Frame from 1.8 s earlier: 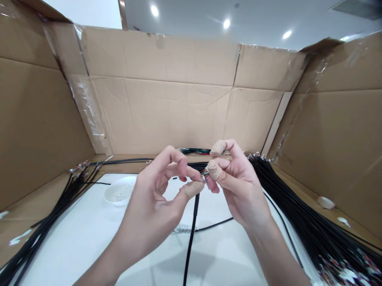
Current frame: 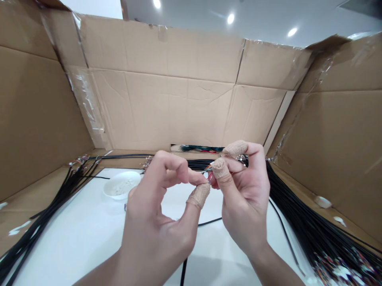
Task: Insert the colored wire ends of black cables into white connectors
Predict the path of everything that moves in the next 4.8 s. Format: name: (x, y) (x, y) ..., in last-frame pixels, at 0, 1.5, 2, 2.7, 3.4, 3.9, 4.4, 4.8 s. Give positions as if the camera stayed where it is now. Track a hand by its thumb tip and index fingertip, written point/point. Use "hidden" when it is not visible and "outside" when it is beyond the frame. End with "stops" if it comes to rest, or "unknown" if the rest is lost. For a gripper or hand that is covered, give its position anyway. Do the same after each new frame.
black cable with colored wire ends: (184, 266) (187, 232) (194, 235) (191, 248) (186, 269) (186, 257) (180, 258) (178, 255)
left hand: (199, 183)/(188, 183) (205, 170)/(170, 179) (212, 182)/(180, 193) (203, 182)/(198, 215) (204, 183)/(183, 199) (201, 183)/(175, 208) (195, 180)/(170, 209) (194, 178)/(168, 205)
right hand: (214, 157)/(232, 162) (209, 156)/(221, 153) (211, 154)/(224, 155) (220, 149)/(232, 156) (218, 156)/(233, 163) (214, 158)/(226, 160) (211, 161)/(231, 168) (212, 160)/(230, 168)

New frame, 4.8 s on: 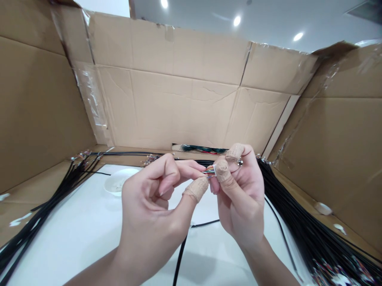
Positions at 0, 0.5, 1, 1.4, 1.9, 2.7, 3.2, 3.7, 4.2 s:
black cable with colored wire ends: (181, 253) (175, 264) (168, 278) (166, 279) (161, 281) (172, 271) (170, 239) (152, 240) (223, 227)
small white connector: (215, 168) (213, 171) (212, 174) (211, 172) (207, 171) (213, 169) (202, 156) (172, 125) (162, 120)
left hand: (198, 177)/(172, 203) (198, 181)/(168, 211) (192, 183)/(165, 222) (193, 179)/(168, 218) (190, 180)/(168, 221) (196, 186)/(177, 209) (196, 169)/(185, 155) (173, 140)/(150, 138) (170, 132)/(158, 124)
right hand: (217, 160)/(234, 169) (217, 164)/(238, 174) (217, 171)/(234, 179) (215, 168)/(232, 176) (212, 168)/(228, 175) (215, 160)/(233, 173) (209, 174)/(199, 165) outside/(177, 282) outside

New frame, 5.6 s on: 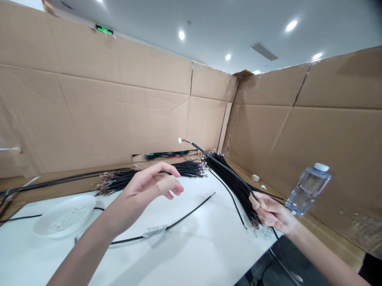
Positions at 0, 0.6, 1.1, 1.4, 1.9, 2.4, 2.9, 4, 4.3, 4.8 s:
black cable with colored wire ends: (233, 175) (234, 167) hidden hidden hidden hidden hidden hidden hidden hidden
black cable with colored wire ends: hidden hidden hidden hidden hidden (176, 151) (194, 139) (160, 266) (166, 262) (157, 240)
left hand: (179, 176)/(180, 182) (168, 175)/(171, 178) (162, 171)/(166, 175) (129, 152)/(132, 157) (85, 148)/(89, 154) (56, 144)/(58, 152) (103, 146)/(86, 131) (167, 186)/(169, 190) (180, 198)/(187, 204) (171, 185)/(175, 182)
right hand: (252, 200)/(251, 208) (219, 162)/(221, 159) (226, 172)/(227, 169) (199, 176)/(199, 171) (165, 178)/(165, 173) (173, 154)/(173, 150) (197, 143)/(197, 142) outside/(178, 277) (177, 193)/(188, 162) (171, 163)/(185, 157)

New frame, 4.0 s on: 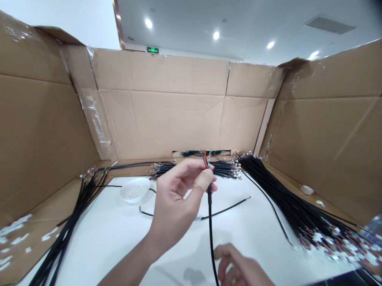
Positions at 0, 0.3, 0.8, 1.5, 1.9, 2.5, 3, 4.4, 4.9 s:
black cable with colored wire ends: (211, 226) (217, 223) (207, 210) (207, 205) (209, 202) (208, 203) (209, 203) (218, 205) (217, 201)
left hand: (213, 171)/(215, 174) (224, 183)/(231, 187) (214, 173)/(219, 170) (213, 164)/(208, 171) (216, 168)/(209, 174) (211, 162)/(205, 159) (204, 167)/(199, 170) (193, 148)/(185, 138) (200, 152)/(194, 155)
right hand: (215, 283)/(214, 253) (225, 176)/(234, 152) (216, 153)/(227, 150) (219, 154)/(234, 155) (233, 147)/(228, 147) (214, 150)/(220, 150) (216, 156)/(207, 151) (197, 180)/(207, 149) (199, 158)/(199, 158)

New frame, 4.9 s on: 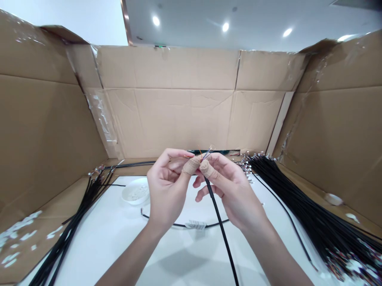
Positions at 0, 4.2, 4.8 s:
black cable with colored wire ends: (221, 224) (159, 237) (197, 227)
left hand: (201, 157)/(193, 161) (181, 156)/(177, 159) (205, 162)/(198, 166)
right hand: (199, 165)/(201, 164) (168, 153)/(165, 153) (209, 162)/(226, 149)

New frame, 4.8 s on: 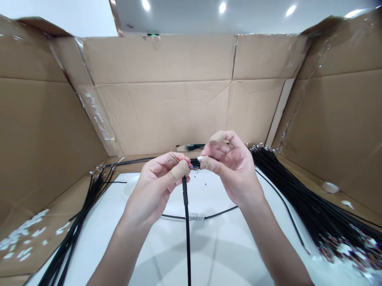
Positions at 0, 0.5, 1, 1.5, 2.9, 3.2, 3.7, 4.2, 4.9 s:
black cable with colored wire ends: (187, 225) (186, 222) (175, 253) (184, 239) (179, 198) (179, 197) (182, 191) (185, 186) (199, 195)
small white connector: (200, 159) (194, 170) (190, 184) (203, 198) (195, 171) (194, 171) (195, 169) (200, 168) (211, 154)
left hand: (195, 161)/(190, 165) (197, 172)/(195, 163) (189, 182)/(188, 187) (205, 187)/(209, 199) (194, 187)/(196, 196) (191, 183)/(193, 192) (195, 183)/(200, 185) (196, 173)/(205, 178) (205, 171)/(206, 167)
right hand: (198, 162)/(216, 147) (195, 170)/(215, 161) (198, 182)/(217, 166) (203, 195)/(205, 182) (196, 172)/(199, 167) (195, 171)/(198, 167) (192, 171)/(195, 166) (198, 171)/(198, 167) (213, 153)/(213, 150)

